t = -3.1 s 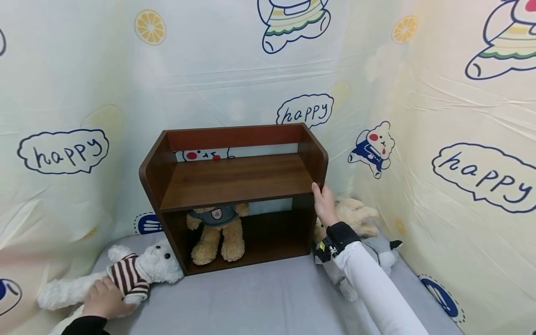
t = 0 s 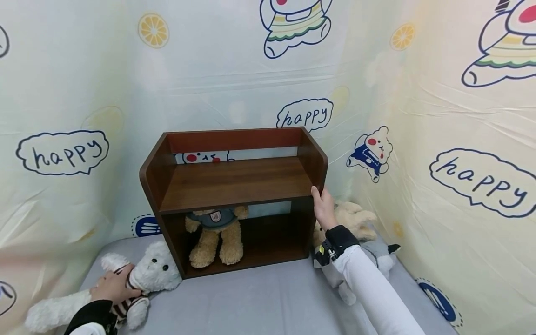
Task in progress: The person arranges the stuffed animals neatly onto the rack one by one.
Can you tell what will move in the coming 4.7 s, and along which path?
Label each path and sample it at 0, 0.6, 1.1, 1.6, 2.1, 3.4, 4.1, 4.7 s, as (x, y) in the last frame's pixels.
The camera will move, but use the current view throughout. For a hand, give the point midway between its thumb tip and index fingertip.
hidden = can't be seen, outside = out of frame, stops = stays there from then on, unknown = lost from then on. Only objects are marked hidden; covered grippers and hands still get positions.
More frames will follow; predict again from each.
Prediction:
white teddy bear in striped sweater: (127, 288) (121, 287) (112, 286) (111, 288) (110, 296) (121, 302) (142, 302) (166, 301)
left hand: (131, 282) (119, 280) (109, 276) (111, 278) (106, 286) (112, 295) (136, 291) (157, 286)

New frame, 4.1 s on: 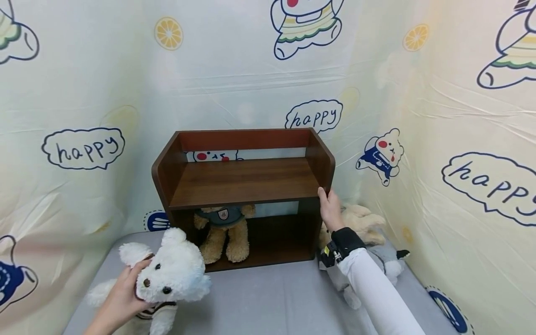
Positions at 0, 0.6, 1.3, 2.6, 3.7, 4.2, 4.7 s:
white teddy bear in striped sweater: (151, 293) (173, 293) (207, 282) (255, 262) (270, 245) (273, 241) (274, 238)
left hand: (146, 282) (165, 279) (195, 264) (239, 251) (241, 234) (247, 228) (255, 227)

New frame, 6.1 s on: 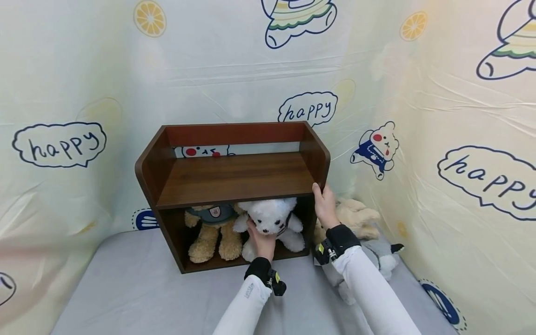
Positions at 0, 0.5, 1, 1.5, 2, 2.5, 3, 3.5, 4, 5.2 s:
white teddy bear in striped sweater: (271, 227) (272, 222) (274, 216) stops
left hand: (255, 215) (257, 213) (259, 211) (257, 210) (257, 212) (257, 212) (257, 214) (251, 226) (250, 230) (237, 255)

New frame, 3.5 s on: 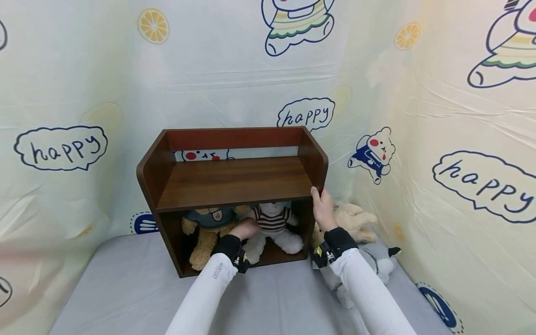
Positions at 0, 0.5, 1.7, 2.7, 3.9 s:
left hand: (250, 230) (249, 234) (236, 258) (210, 283) (179, 268)

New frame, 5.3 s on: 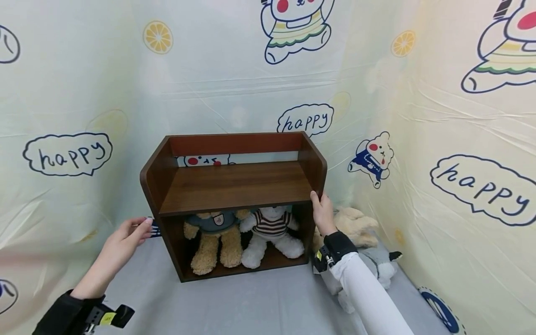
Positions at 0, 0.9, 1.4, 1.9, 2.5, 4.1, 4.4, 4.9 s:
left hand: (139, 222) (137, 207) (139, 201) (147, 197) stops
right hand: (306, 190) (305, 190) (305, 190) (305, 189) (304, 191) (321, 220) (337, 230) (355, 241)

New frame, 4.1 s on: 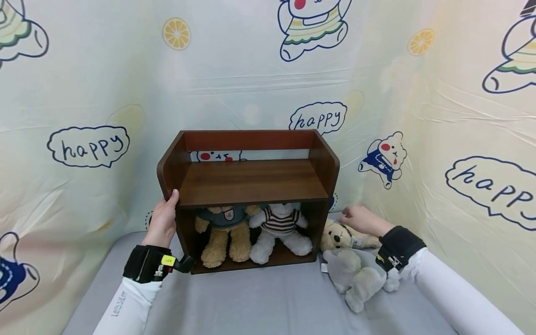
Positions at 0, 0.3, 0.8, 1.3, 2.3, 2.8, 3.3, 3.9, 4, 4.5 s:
right hand: (332, 219) (348, 229) (365, 240) (374, 253) (385, 261) (385, 270) (383, 277) (375, 277) (374, 276) (370, 270)

